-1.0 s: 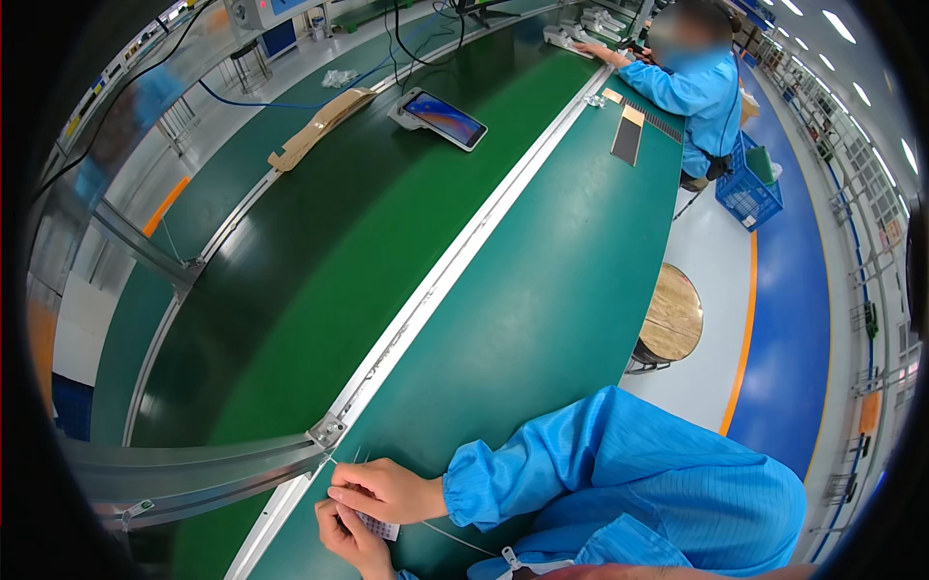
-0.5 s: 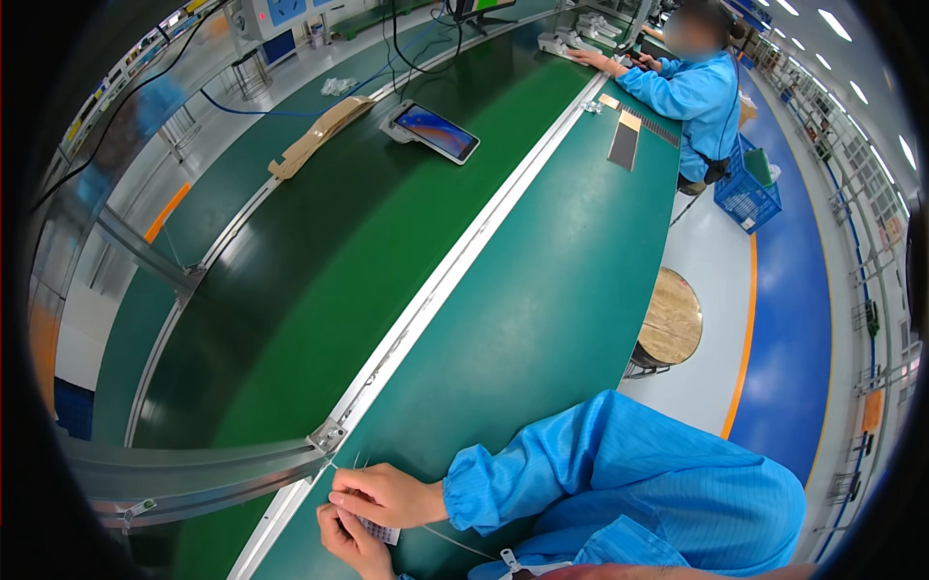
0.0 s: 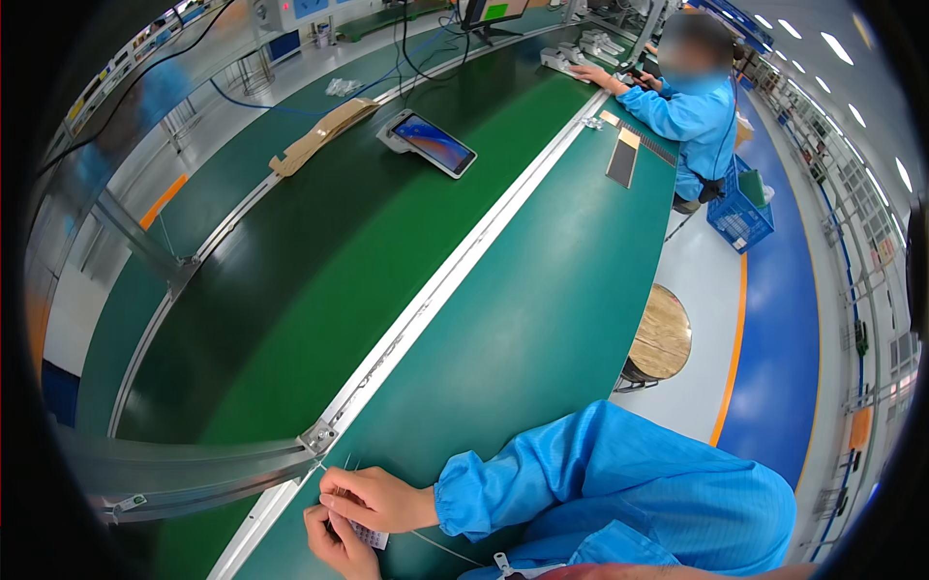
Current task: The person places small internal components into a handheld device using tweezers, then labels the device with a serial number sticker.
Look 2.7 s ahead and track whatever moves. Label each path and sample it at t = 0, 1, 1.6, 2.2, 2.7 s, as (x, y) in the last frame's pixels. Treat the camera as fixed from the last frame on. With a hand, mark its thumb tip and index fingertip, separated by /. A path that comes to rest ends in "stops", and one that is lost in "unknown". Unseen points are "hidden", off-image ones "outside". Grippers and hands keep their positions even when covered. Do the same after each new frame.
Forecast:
white sticker sheet with blue dots: (366, 532) (358, 498) (348, 511) stops
metal tweezers: hidden (384, 455) (384, 492) (392, 484) (388, 485)
left hand: (334, 510)/(338, 512) (362, 498)/(334, 488) (340, 505)/(332, 496) (332, 500)/(340, 492) (332, 502)/(331, 489)
right hand: (329, 502)/(333, 497) (365, 457)/(346, 454) (347, 484)/(338, 477) (352, 495)/(344, 487) (349, 501)/(351, 492)

